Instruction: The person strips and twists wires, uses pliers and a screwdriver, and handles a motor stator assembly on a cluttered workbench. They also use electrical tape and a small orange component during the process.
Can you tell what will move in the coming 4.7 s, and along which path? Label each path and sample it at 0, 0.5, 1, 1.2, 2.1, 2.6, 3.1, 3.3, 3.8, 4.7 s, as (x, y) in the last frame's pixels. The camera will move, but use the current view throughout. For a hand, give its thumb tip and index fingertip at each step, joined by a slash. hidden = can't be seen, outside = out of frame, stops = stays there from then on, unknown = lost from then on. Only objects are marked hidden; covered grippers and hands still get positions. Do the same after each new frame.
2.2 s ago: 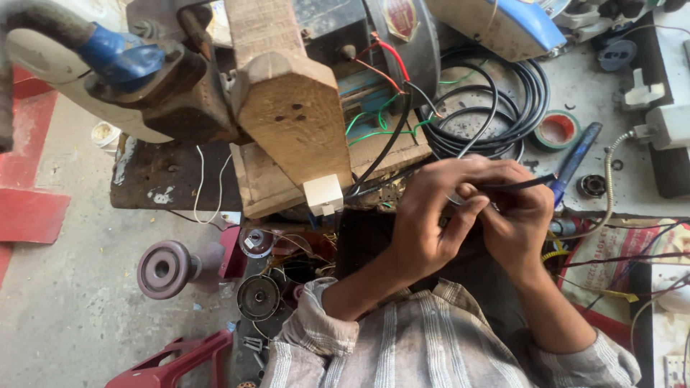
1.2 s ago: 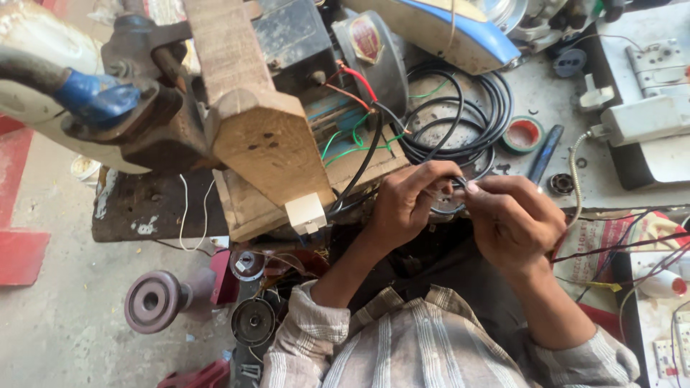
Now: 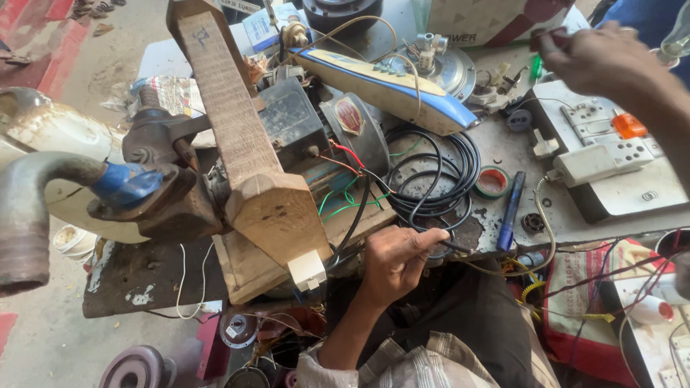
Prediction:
red-collared cutting pliers: (552, 45) (571, 231) (466, 275) (454, 271) (444, 265) (440, 262) stops
left hand: (434, 245)/(443, 231) (444, 241)/(447, 225) (435, 210)/(439, 194) (416, 193)/(424, 184) (427, 199)/(426, 188) (427, 199)/(424, 191) (425, 201)/(421, 190) (422, 200)/(419, 191) (424, 206)/(420, 195) (424, 209)/(422, 199)
right hand: (549, 52)/(577, 72) (577, 293)/(547, 236) (465, 323)/(447, 292) (472, 310)/(460, 298) (481, 288)/(444, 284) (483, 277)/(434, 278) (473, 280)/(442, 282) (465, 280)/(440, 282) (472, 292)/(427, 278) (476, 285)/(431, 273)

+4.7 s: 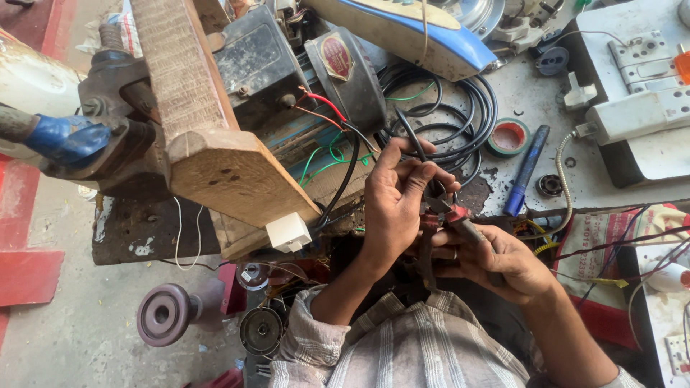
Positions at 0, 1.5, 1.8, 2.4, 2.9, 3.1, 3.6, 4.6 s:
red-collared cutting pliers: (445, 224) (451, 231) (448, 232) (453, 235) (454, 244) (450, 252) (456, 239) (446, 245)
left hand: (431, 162)/(431, 151) (439, 173)/(441, 173) (439, 176)/(441, 176) (445, 178)/(445, 177) (428, 167)/(431, 167) (430, 167)/(434, 166) (440, 170)/(440, 170) (428, 162)/(427, 162)
right hand: (486, 248)/(439, 232) (464, 263)/(446, 261) (472, 268)/(443, 257) (475, 264)/(432, 253) (449, 282)/(447, 255) (482, 287)/(435, 276) (500, 274)/(451, 266) (445, 278)/(451, 246)

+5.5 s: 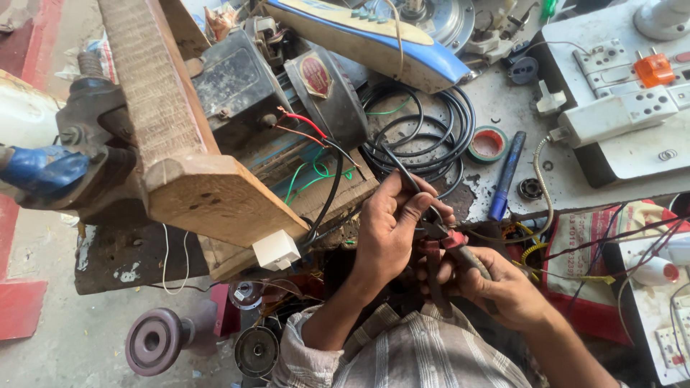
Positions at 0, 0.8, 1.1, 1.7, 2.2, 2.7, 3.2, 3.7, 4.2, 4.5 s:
red-collared cutting pliers: (444, 248) (447, 252) (444, 254) (442, 251) (439, 252) (447, 245) (448, 247) (438, 250) (442, 248) (425, 263)
left hand: (427, 192)/(430, 192) (425, 197)/(432, 201) (420, 199)/(430, 201) (423, 196)/(425, 200) (422, 198)/(425, 199) (424, 192)/(423, 193) (427, 192)/(428, 194) (421, 193)/(424, 195) (420, 193)/(423, 195) (410, 188)/(415, 191)
right hand: (470, 276)/(443, 282) (470, 281)/(446, 282) (467, 283)/(441, 282) (467, 276)/(423, 259) (470, 283)/(430, 282) (454, 273)/(424, 252) (457, 275)/(428, 254) (465, 268)/(430, 283) (458, 270)/(425, 259) (429, 297)/(431, 273)

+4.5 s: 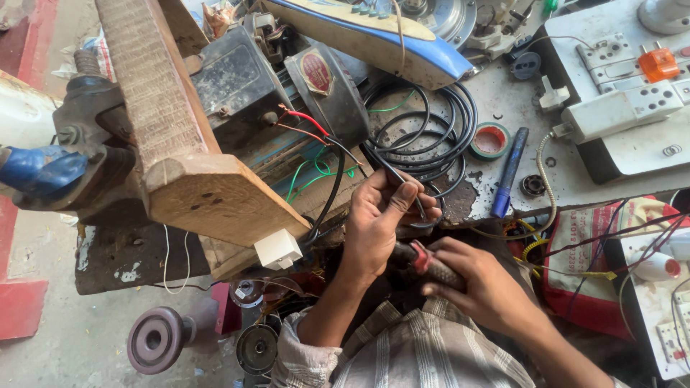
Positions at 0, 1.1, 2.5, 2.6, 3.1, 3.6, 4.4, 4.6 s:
red-collared cutting pliers: (425, 261) (441, 253) (454, 251) (458, 254) (450, 255) (455, 258) (448, 258) (457, 258)
left hand: (409, 187)/(415, 189) (417, 192)/(430, 192) (425, 220)/(433, 199) (426, 224)/(432, 202) (413, 222)/(425, 207) (419, 220)/(427, 203) (415, 209)/(413, 214) (423, 206)/(420, 207)
right hand: (428, 295)/(430, 271) (483, 270)/(445, 288) (467, 277)/(444, 236) (446, 297)/(447, 240) (492, 276)/(433, 256) (491, 282)/(431, 258) (445, 296)/(445, 257) (457, 297)/(463, 262)

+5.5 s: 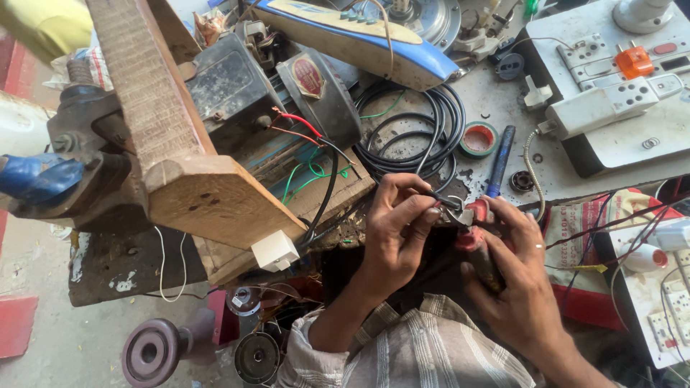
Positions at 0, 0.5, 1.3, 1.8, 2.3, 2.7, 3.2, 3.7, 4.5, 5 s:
coiled black cable: (412, 134) (412, 138) (418, 142) (433, 130) (430, 129) (435, 147) (434, 148) (423, 145) stops
red-collared cutting pliers: (478, 231) (448, 234) (443, 232) (445, 194) (448, 203) (456, 241) (468, 245) (477, 237) (488, 226) (491, 227)
left hand: (438, 211)/(439, 205) (417, 208)/(424, 211) (419, 218)/(414, 187) (428, 131)/(434, 140) (428, 140)/(439, 148) (407, 192)/(420, 204) (406, 205)/(423, 206) (406, 203)/(430, 215) (441, 222)/(429, 222) (439, 240)/(432, 231)
right hand: (465, 268)/(473, 228) (464, 268)/(443, 257) (434, 264)/(436, 243) (432, 235)/(442, 198) (439, 246)/(447, 208) (465, 286)/(450, 260) (499, 290)/(442, 244) (487, 281)/(467, 248) (491, 274)/(476, 229) (508, 278)/(496, 224)

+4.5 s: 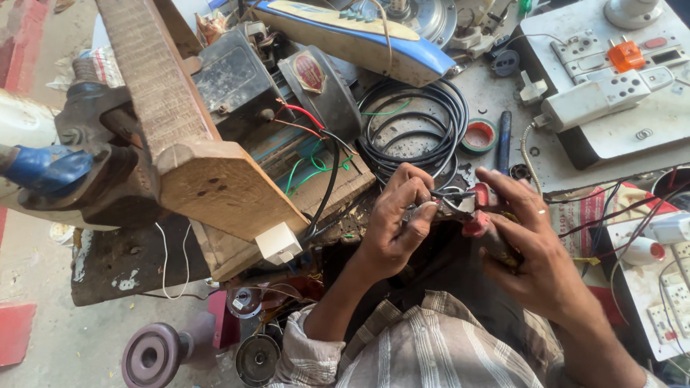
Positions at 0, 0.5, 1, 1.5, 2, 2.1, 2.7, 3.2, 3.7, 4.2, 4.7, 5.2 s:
red-collared cutting pliers: (482, 213) (486, 215) (463, 232) (461, 218) (497, 215) (509, 223) (458, 274) (435, 283) (459, 278) (465, 241) (456, 232) (453, 225)
left hand: (436, 208)/(424, 209) (435, 226)/(428, 218) (422, 212)/(417, 219) (384, 207)/(396, 201) (376, 206)/(380, 199) (377, 196)/(383, 202) (380, 184)/(383, 185) (434, 199)/(443, 186) (462, 195)/(456, 201) (457, 181)/(456, 189) (449, 177)/(443, 186) (449, 173)/(432, 190)
right hand: (486, 261)/(471, 216) (502, 264)/(490, 211) (512, 233)/(447, 246) (470, 251)/(444, 244) (530, 219)/(492, 243) (545, 228)/(489, 231) (466, 267)/(431, 256) (446, 329)/(429, 263) (473, 314)/(468, 284) (487, 276)/(458, 263) (467, 264)/(447, 250) (473, 253)/(439, 228)

